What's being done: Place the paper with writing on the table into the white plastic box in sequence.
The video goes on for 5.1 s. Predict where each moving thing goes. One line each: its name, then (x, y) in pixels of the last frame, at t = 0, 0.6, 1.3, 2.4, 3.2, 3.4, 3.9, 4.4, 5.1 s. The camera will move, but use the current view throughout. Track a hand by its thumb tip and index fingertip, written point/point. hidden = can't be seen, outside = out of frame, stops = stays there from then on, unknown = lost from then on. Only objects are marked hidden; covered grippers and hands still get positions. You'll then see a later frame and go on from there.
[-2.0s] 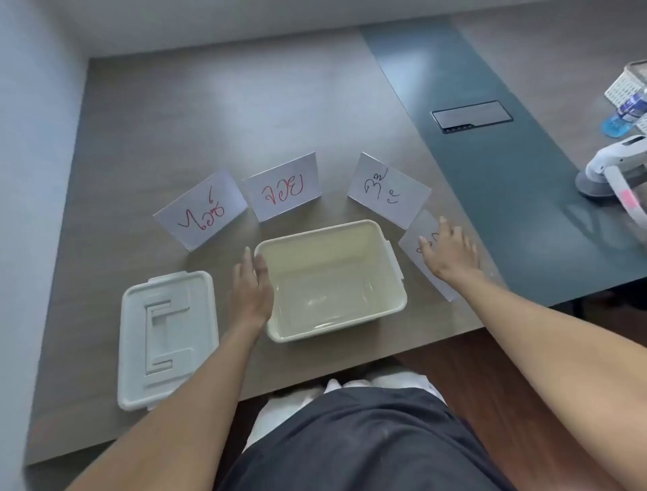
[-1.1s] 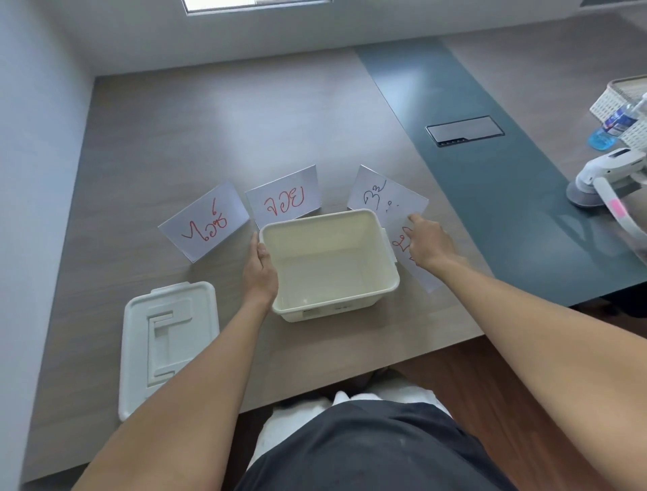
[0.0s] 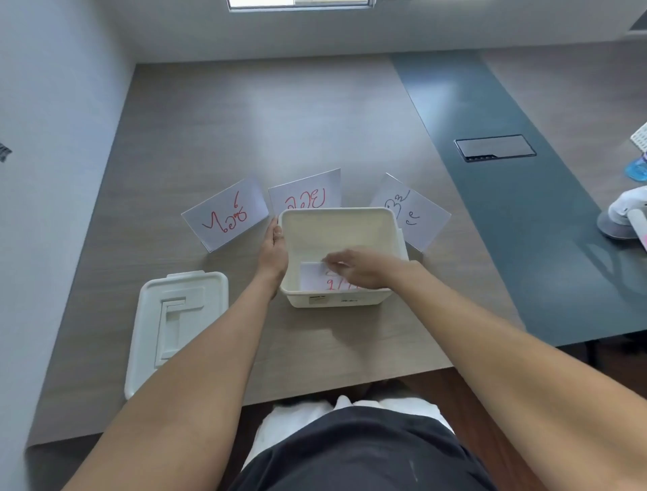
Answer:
white paper card with red writing: (336, 277) (343, 289) (343, 289) hidden hidden hidden hidden hidden hidden
white paper card with black writing: (410, 212) (410, 212) (402, 191) (340, 265) (348, 267) (348, 267) (348, 267) (348, 267) hidden
white paper card with red writing จอย: (306, 195) (306, 195) (306, 195) (306, 195) (304, 197) (310, 194) (317, 149) (333, 221) (347, 268)
white plastic box: (342, 255) (344, 252) (346, 244) (346, 240) stops
right hand: (331, 263)/(324, 265) (385, 188)/(387, 203) (418, 193)/(411, 189) (346, 250)/(353, 260) (318, 183)/(308, 183) (321, 178)/(312, 180) (332, 134)/(317, 126) (351, 211)/(335, 202) (379, 200)/(381, 185)

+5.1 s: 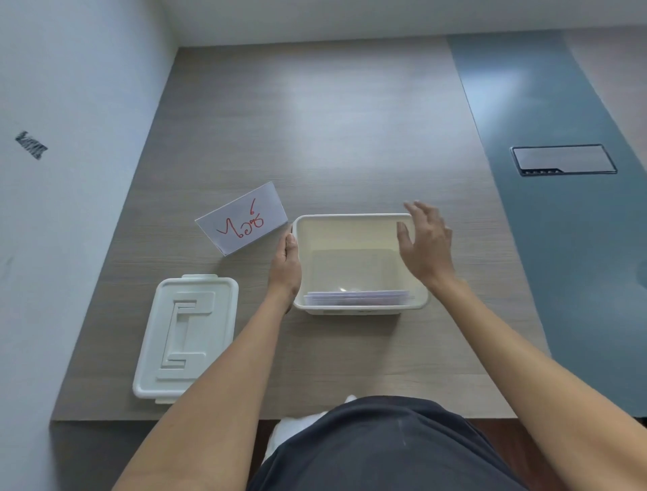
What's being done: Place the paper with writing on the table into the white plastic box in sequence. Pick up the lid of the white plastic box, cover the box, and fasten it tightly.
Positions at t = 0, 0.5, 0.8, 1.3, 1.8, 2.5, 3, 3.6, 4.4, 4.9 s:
white paper card with red writing ไอซ์: (242, 219) (242, 219) (243, 220) (255, 197) (338, 218) (367, 294) (362, 297) stops
white plastic box: (360, 263) (359, 263) (357, 264) (357, 264) (357, 266) (358, 265) (353, 275) stops
white plastic lid with handle: (187, 336) (187, 336) (187, 336) (187, 336) (187, 336) (187, 336) (187, 336) (187, 336) (175, 343) (182, 354)
left hand: (289, 236)/(290, 225) (247, 239)/(256, 236) (221, 224)/(209, 205) (224, 193)/(226, 192) (302, 201)/(307, 195) (338, 285)/(346, 283) (311, 216)/(303, 202) (212, 247)/(182, 225) (139, 378)/(126, 396) (148, 403)/(143, 418)
right hand: (402, 226)/(406, 208) (413, 227)/(405, 235) (413, 227)/(406, 241) (417, 225)/(404, 240) (427, 230)/(418, 252) (426, 230)/(418, 252) (423, 207)/(414, 229) (298, 210)/(302, 188) (185, 300)/(193, 276) (191, 294)/(216, 298)

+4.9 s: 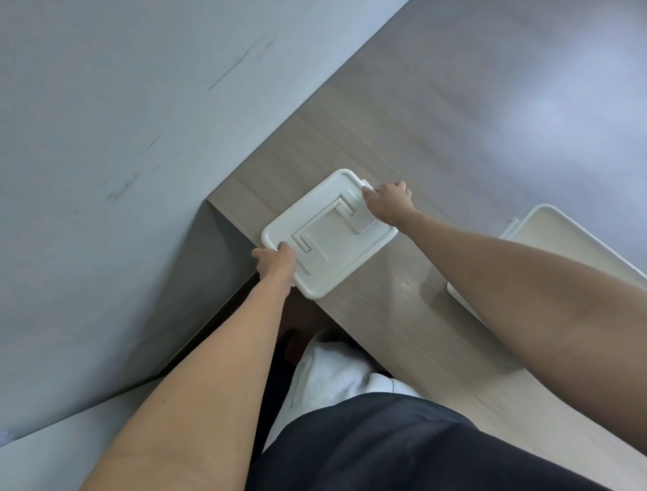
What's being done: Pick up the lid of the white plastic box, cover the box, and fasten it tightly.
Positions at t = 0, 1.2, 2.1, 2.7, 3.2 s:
white plastic lid with handle: (330, 234) (604, 215) (614, 317) (587, 308) (596, 309)
left hand: (281, 248)/(267, 254) (487, 162)/(480, 134) (529, 225)/(521, 215) (519, 232)/(498, 231) (519, 234)/(501, 240)
right hand: (367, 188)/(377, 207) outside outside outside/(625, 342) outside/(639, 356)

